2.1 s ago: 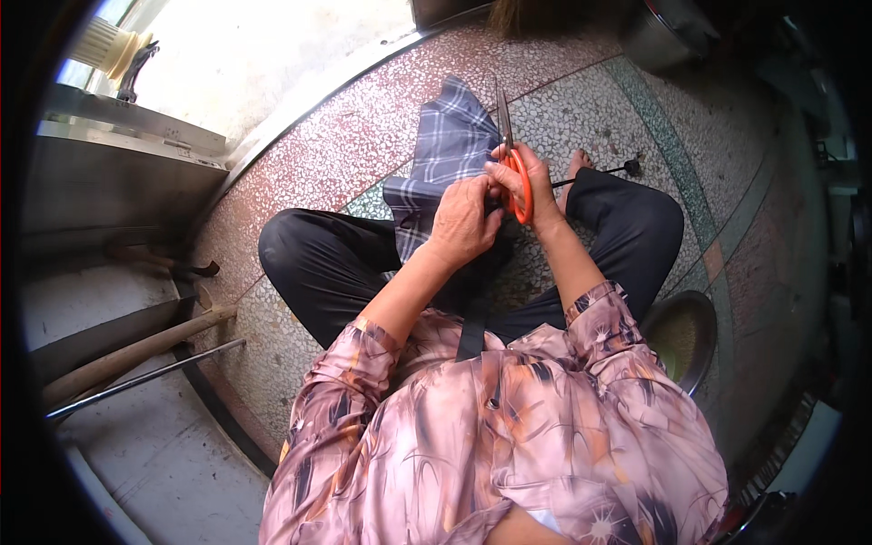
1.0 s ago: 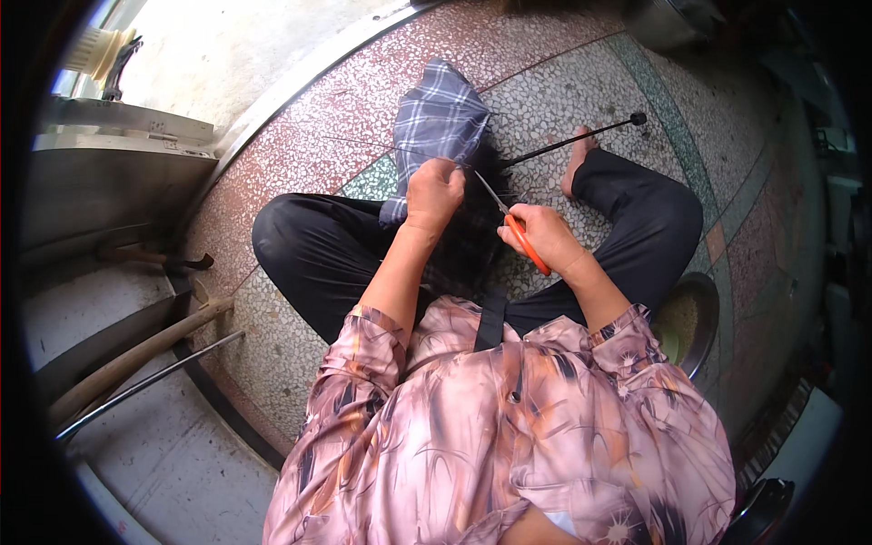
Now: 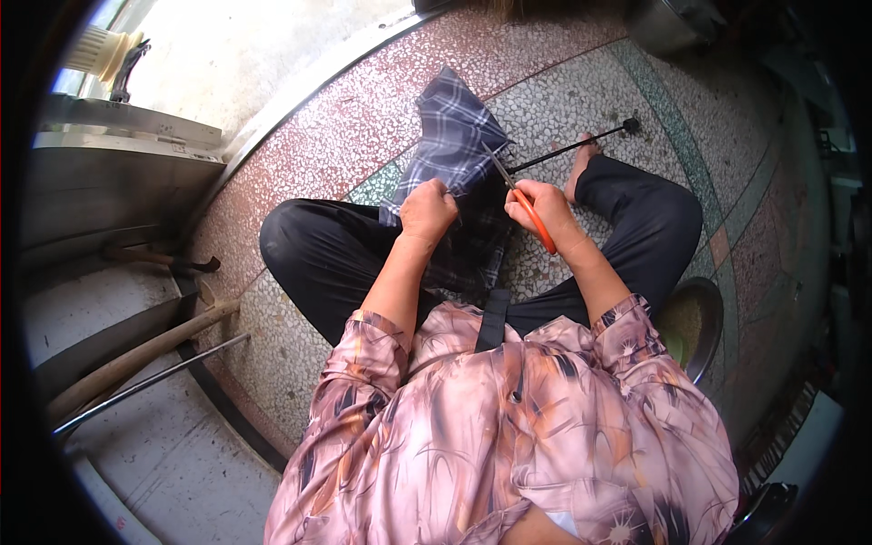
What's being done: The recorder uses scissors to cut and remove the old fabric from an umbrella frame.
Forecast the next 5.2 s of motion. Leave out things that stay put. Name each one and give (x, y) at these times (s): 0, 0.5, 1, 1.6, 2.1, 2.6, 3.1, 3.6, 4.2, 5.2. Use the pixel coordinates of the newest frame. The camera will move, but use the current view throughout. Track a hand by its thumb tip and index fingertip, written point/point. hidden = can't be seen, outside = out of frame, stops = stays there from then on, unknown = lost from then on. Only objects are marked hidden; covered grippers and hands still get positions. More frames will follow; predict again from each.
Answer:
orange-handled scissors: (518, 193) (495, 182) (485, 210) (494, 191) (500, 191) (515, 172) (497, 183) (497, 180) (580, 144) (515, 225)
umbrella with blue-gray plaid fabric: (461, 184) (471, 203) (459, 210) (466, 216) (468, 219) (479, 223) (479, 227) (486, 222) (498, 202) (448, 199)
left hand: (451, 195)/(446, 191) (502, 301)/(501, 296) (469, 250)/(461, 242) (456, 205)/(434, 191) (444, 223)/(443, 230) (458, 255)/(450, 256) (478, 239)/(463, 232) (471, 240)/(457, 248) (521, 223)/(527, 194) (460, 175)/(458, 174)
right hand: (509, 207)/(512, 202) (495, 188)/(492, 169) (489, 222)/(478, 203) (490, 200)/(484, 174) (491, 214)/(478, 201) (497, 187)/(497, 179) (489, 183)/(497, 172) (491, 178)/(498, 166) (562, 133)/(566, 138) (508, 231)/(517, 224)

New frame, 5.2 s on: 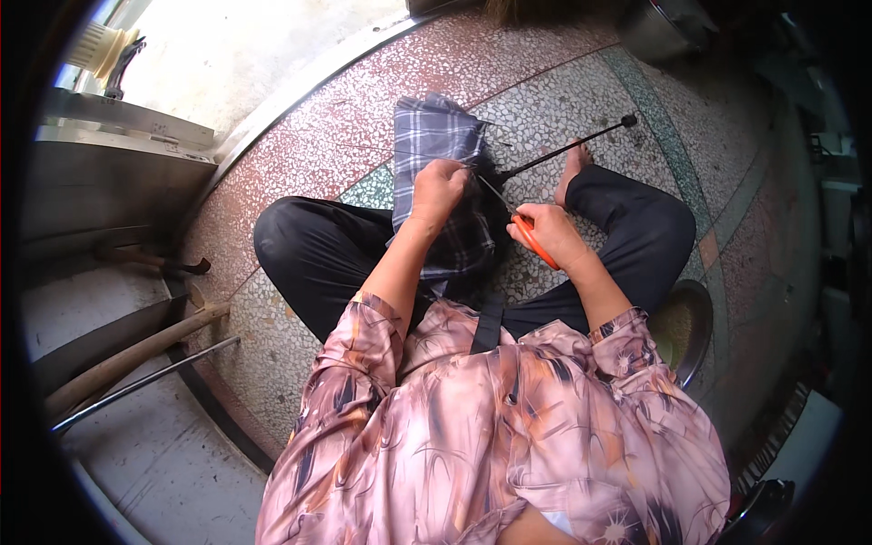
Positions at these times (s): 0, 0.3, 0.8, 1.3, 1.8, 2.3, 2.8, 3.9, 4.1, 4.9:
orange-handled scissors: (518, 219) (513, 216) (510, 209) (508, 214) (508, 215) (539, 173) (493, 213) (583, 148) (555, 153) (519, 177)
umbrella with blue-gray plaid fabric: (452, 193) (453, 197) (452, 197) (446, 201) (446, 203) (469, 197) (472, 218) (487, 221) (498, 229) (487, 215)
left hand: (464, 171)/(462, 169) (471, 173)/(467, 172) (471, 180)/(467, 176) (469, 185)/(463, 180) (470, 183)/(466, 177) (483, 234)/(480, 227) (504, 285)/(502, 276) (423, 217)/(420, 221) (470, 210)/(459, 180) (507, 209)/(503, 198)
right hand: (512, 226)/(520, 219) (510, 219)/(517, 215) (513, 210)/(516, 206) (502, 228)/(502, 222) (509, 221)/(511, 214) (533, 172)/(537, 156) (493, 210)/(491, 199) (566, 140)/(567, 141) (535, 153)/(540, 153) (500, 181)/(509, 166)

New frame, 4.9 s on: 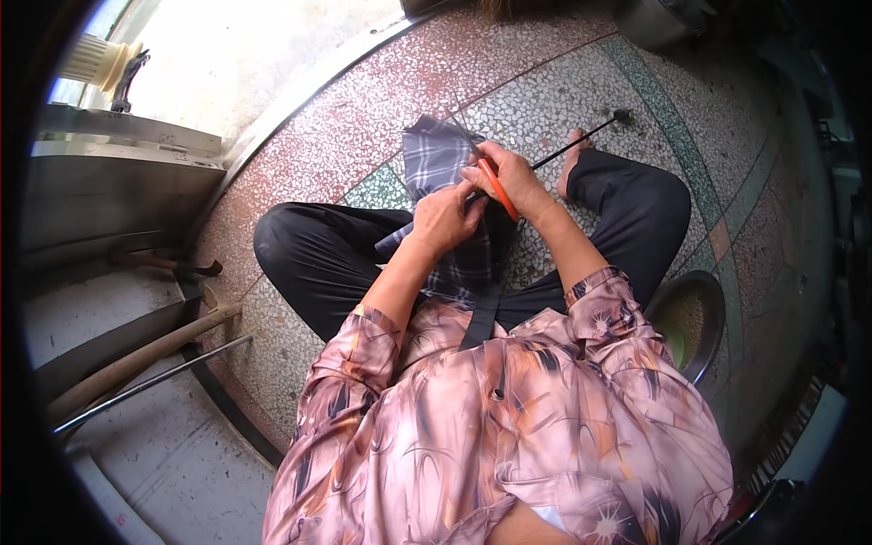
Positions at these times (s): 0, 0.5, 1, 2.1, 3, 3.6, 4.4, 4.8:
orange-handled scissors: (485, 168) (477, 202) (468, 201) (472, 176) (476, 180) (458, 204) (466, 193) (458, 189)
umbrella with blue-gray plaid fabric: (456, 207) (436, 207) (439, 213) (451, 227) (452, 237) (455, 249) stops
left hand: (477, 200)/(474, 189) (425, 168)/(422, 166) (428, 172)/(423, 169) (492, 270)/(487, 271) (470, 276)/(464, 270) (431, 210)/(422, 213) (404, 207)/(408, 215) (402, 200)/(408, 205)
right hand: (465, 172)/(476, 157) (471, 211)/(481, 201) (465, 207)/(471, 200) (477, 175)/(469, 160) (468, 189)/(464, 177) (461, 197)/(456, 189) (466, 207)/(461, 191) (449, 208)/(445, 197)

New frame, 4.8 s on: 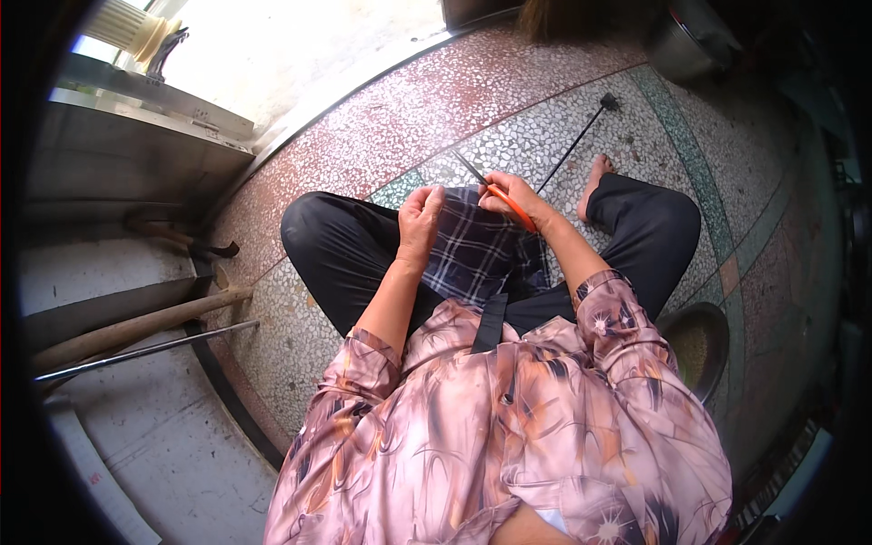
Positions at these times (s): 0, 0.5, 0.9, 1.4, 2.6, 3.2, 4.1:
orange-handled scissors: (492, 188) (479, 198) (486, 199) (531, 165) (493, 185) (508, 227) (503, 228)
left hand: (440, 190)/(444, 197) (441, 201)/(439, 213) (405, 188)/(410, 194) (457, 197)/(435, 172) (488, 217)/(484, 214) (466, 211)/(467, 207) (464, 217)/(464, 214)
right hand: (482, 205)/(479, 194) (474, 202)/(477, 188) (481, 199)/(489, 190) (511, 157)/(518, 163) (480, 199)/(484, 182) (510, 242)/(514, 234) (508, 242)/(508, 243)

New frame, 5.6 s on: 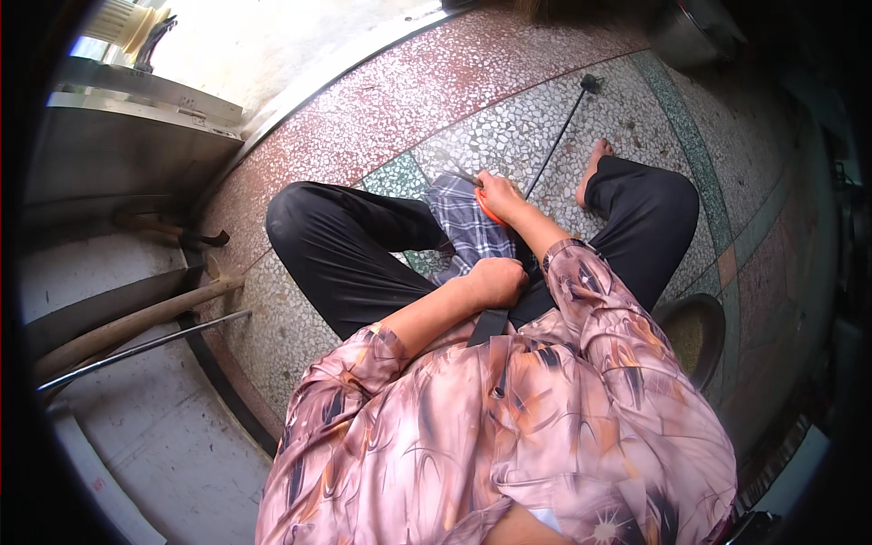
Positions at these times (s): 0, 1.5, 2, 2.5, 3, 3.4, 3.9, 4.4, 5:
orange-handled scissors: (480, 195) (471, 196) (472, 193) (476, 188) (509, 154) (502, 161) (492, 216) stops
umbrella with blue-gray plaid fabric: (480, 234) (481, 252) (486, 251) (473, 243) (487, 252) (484, 246) (475, 248) (479, 246) (483, 247)
left hand: (515, 291)/(512, 289) (447, 205)/(449, 192) (455, 202)/(450, 200) (412, 189)/(412, 194) (487, 207)/(484, 190) (473, 202)/(476, 197) (450, 202)/(458, 187) (454, 205)/(462, 187) (460, 207)/(467, 189)
right hand: (479, 187)/(480, 179) (470, 198)/(468, 185) (469, 205)/(468, 189) (465, 194)/(472, 183) (485, 158)/(493, 155) (478, 169)/(486, 155) (497, 220)/(501, 219) stops

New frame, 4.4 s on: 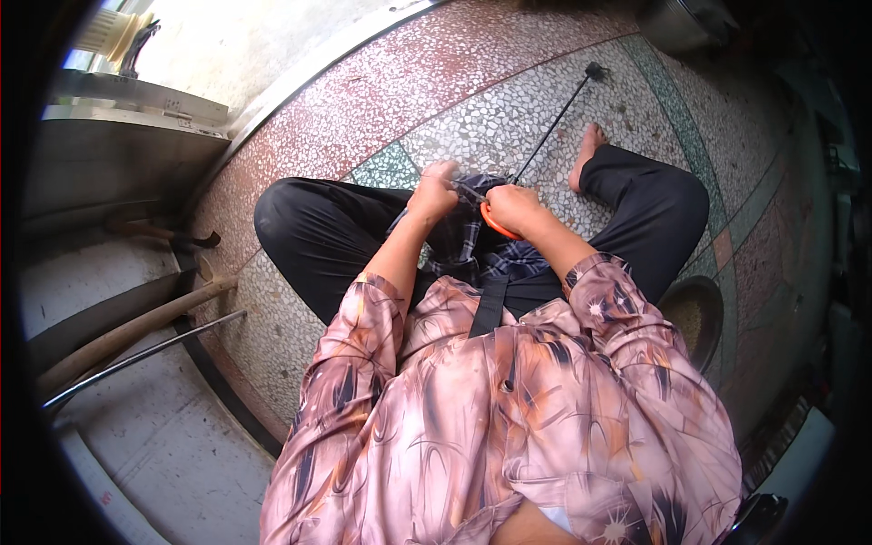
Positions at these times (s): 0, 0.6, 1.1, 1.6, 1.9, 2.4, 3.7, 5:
orange-handled scissors: (485, 204) (485, 204) (496, 196) (492, 201) (489, 205) (481, 207) (518, 156) (519, 158)
umbrella with blue-gray plaid fabric: (474, 237) (478, 238) (479, 239) (475, 241) (476, 242) (477, 241) (488, 238) (465, 216)
left hand: (446, 196)/(454, 176) (452, 197)/(459, 178) (457, 191)/(457, 180) (448, 191)/(456, 173) (440, 192)/(448, 175) (443, 192)/(450, 175) (455, 214)/(454, 209) (439, 189)/(425, 205)
right hand: (491, 208)/(494, 208) (493, 203)/(497, 205) (499, 215)/(502, 218) (496, 219)/(500, 221) (498, 223)/(500, 225) (492, 222)/(494, 222) (504, 165)/(503, 166) (517, 157)/(520, 150)

